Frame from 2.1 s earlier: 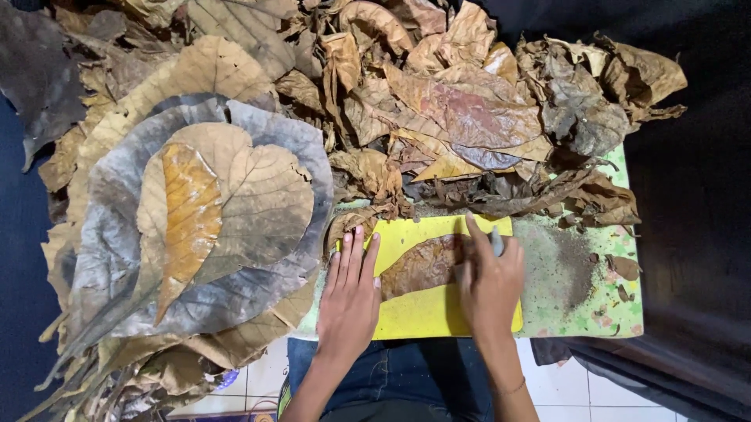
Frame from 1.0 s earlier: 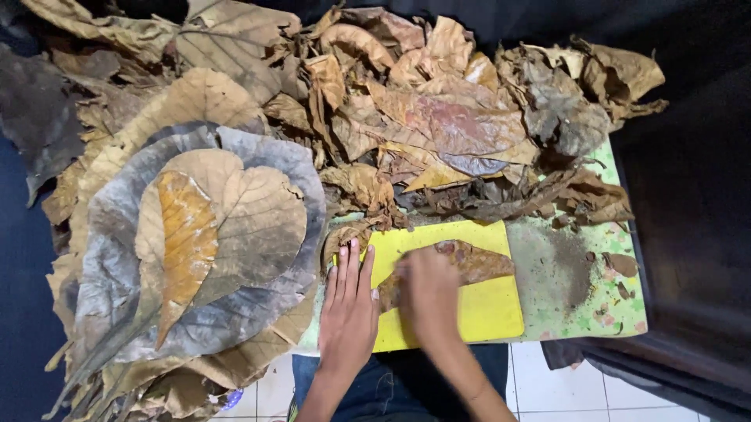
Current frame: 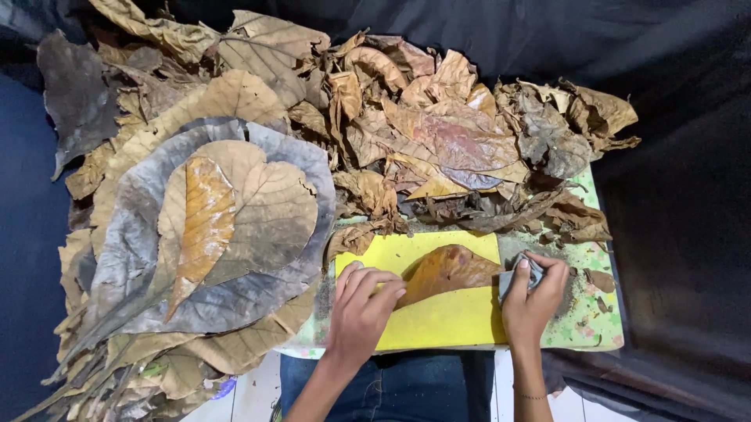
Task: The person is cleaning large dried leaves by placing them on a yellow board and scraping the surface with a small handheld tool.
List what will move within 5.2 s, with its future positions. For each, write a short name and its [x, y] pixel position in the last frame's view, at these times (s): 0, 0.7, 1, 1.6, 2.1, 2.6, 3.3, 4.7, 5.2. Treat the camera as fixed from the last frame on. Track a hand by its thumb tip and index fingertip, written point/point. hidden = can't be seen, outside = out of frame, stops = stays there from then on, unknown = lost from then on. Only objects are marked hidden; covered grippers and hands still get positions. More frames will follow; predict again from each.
small grey scraping tool: [521, 275] [484, 279] [395, 293] [393, 297] [449, 289] [519, 271] [521, 255] hidden hidden
small yellow-brown dried leaf: [446, 272] [431, 298] [458, 290] [458, 295] [425, 302] [442, 295] [442, 292] [160, 231] [152, 216]
left hand: [402, 292]/[402, 287] [383, 304]/[382, 302] [387, 291]/[380, 248] [388, 292]/[379, 249] [386, 290]/[379, 247] [385, 291]/[378, 248] [384, 288]/[377, 246] [77, 263]/[78, 270] [117, 259]/[110, 245]
right hand: [526, 262]/[529, 260] [487, 264]/[490, 257] [392, 297]/[396, 284] [391, 304]/[398, 293] [455, 279]/[456, 268] [519, 260]/[524, 263] [521, 246]/[523, 251] unknown

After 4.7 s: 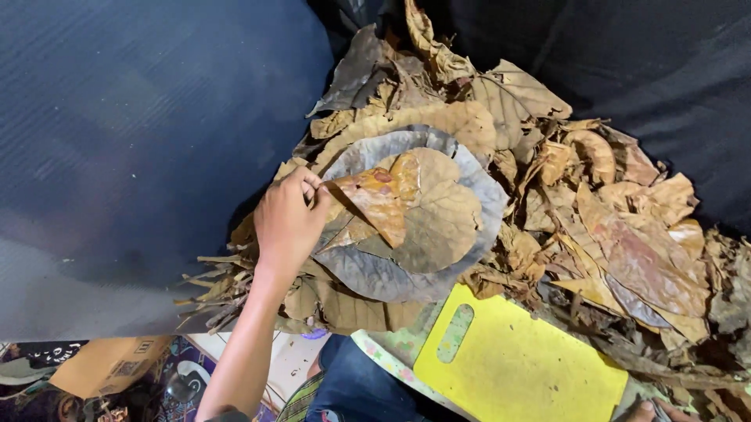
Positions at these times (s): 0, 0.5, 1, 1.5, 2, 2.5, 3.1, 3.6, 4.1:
small yellow-brown dried leaf: [373, 202] [384, 190] [356, 146] [364, 148] [354, 185] stops
reddish-brown dried leaf: [640, 256] [640, 256] [640, 256] [640, 256] [640, 256] [640, 256] [655, 270] outside [550, 382]
left hand: [322, 194]/[317, 198] [348, 206]/[356, 195] [367, 204]/[365, 174] [397, 217]/[391, 168] [460, 263]/[471, 204] [607, 271]/[617, 232] [631, 237]/[635, 226] [546, 397]/[533, 394] [515, 376]/[508, 368]

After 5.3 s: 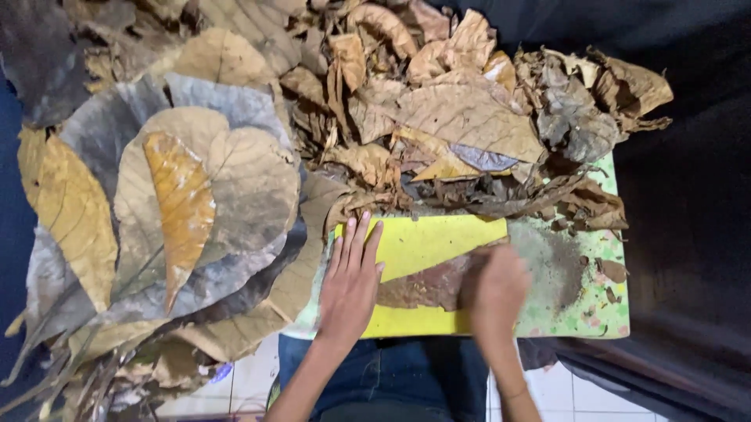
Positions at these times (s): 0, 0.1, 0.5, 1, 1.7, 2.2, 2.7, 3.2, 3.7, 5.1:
small grey scraping tool: [507, 269] [505, 270] [381, 290] [482, 263] [468, 259] [428, 271] [390, 281] [526, 238] [536, 245] [501, 252]
reddish-brown dried leaf: [434, 285] [443, 282] [455, 272] [431, 281] [427, 279] [436, 277] [456, 266] [440, 273] [445, 271] [428, 248]
left hand: [381, 267]/[378, 224] [383, 267]/[376, 225] [376, 286]/[367, 238] [381, 284]/[370, 235] [380, 282]/[370, 233] [381, 284]/[370, 234] [380, 280]/[369, 232] [395, 296]/[378, 249] [391, 284]/[384, 280] [382, 284]/[369, 248]
right hand: [480, 266]/[482, 253] [511, 253]/[518, 256] [384, 285]/[381, 273] [493, 241]/[495, 239] [474, 233]/[477, 238] [494, 236]/[493, 242] [392, 275]/[396, 269] [526, 231]/[529, 228] [531, 238]/[536, 236] [509, 234]/[507, 231]

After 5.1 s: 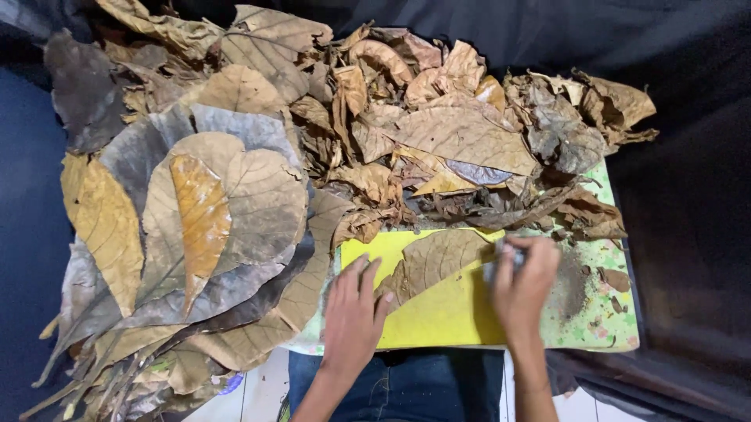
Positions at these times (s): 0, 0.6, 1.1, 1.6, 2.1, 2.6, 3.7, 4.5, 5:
small grey scraping tool: [502, 263] [435, 283] [401, 284] [481, 279] [507, 271] [461, 282] [544, 274] hidden hidden
reddish-brown dried leaf: [433, 261] [431, 273] [458, 280] [433, 286] [438, 282] [427, 283] [443, 277] [320, 269] [80, 205]
left hand: [390, 295]/[377, 260] [389, 299]/[384, 256] [391, 298]/[390, 266] [390, 298]/[387, 260] [391, 295]/[385, 257] [387, 295]/[383, 249] [390, 293]/[389, 258] [252, 260]/[260, 259] [67, 259]/[64, 271]
right hand: [509, 244]/[507, 242] [439, 281]/[436, 268] [403, 285]/[405, 274] [489, 258]/[490, 259] [512, 257]/[517, 258] [460, 273]/[465, 265] [537, 266]/[543, 262] unknown

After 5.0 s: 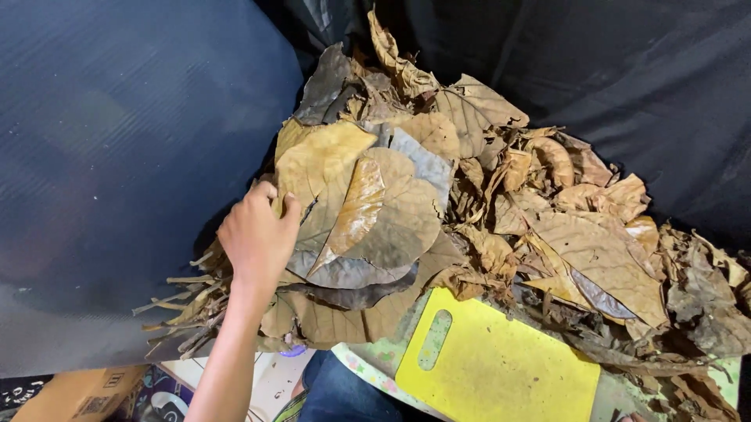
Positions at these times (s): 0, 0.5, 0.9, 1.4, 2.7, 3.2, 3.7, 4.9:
small grey scraping tool: hidden outside outside outside outside [507, 396] outside outside
reddish-brown dried leaf: [317, 170] [339, 171] [361, 197] stops
tan veined dried leaf: [593, 258] [593, 258] [593, 258] [589, 267] outside outside [522, 420] [526, 421]
left hand: [289, 200]/[277, 206] [353, 225]/[330, 181] [424, 231]/[393, 173] [565, 249]/[577, 216] [487, 381]/[480, 376] [501, 375]/[513, 334] [506, 372]/[514, 334] [500, 371]/[509, 331]

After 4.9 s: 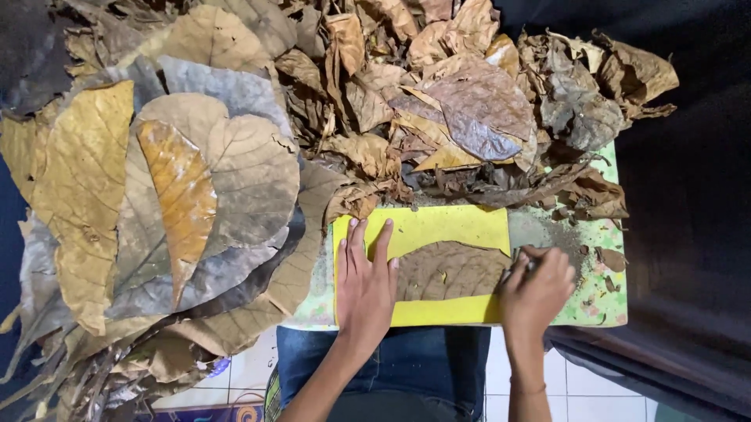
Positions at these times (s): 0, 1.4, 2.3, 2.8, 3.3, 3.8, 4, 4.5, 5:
small grey scraping tool: [518, 272] [549, 254] [552, 254] [549, 258] [450, 266] [407, 261] [461, 255] [425, 271] [434, 271]
tan veined dried leaf: [448, 272] [452, 269] [447, 266] [450, 272] [436, 270] [463, 259] [437, 268] [452, 254] [446, 253]
left hand: [395, 263]/[386, 222] [397, 263]/[388, 227] [406, 285]/[411, 285] [410, 288]/[404, 266] [403, 280]/[405, 231] [395, 279]/[401, 240] [405, 277]/[406, 228] stops
right hand: [526, 254]/[528, 257] [549, 247]/[554, 246] [548, 246]/[553, 246] [542, 248]/[547, 249] [448, 254]/[452, 251] [399, 258]/[405, 256] [459, 240]/[464, 241] [419, 268]/[426, 266] [435, 256]/[439, 255]

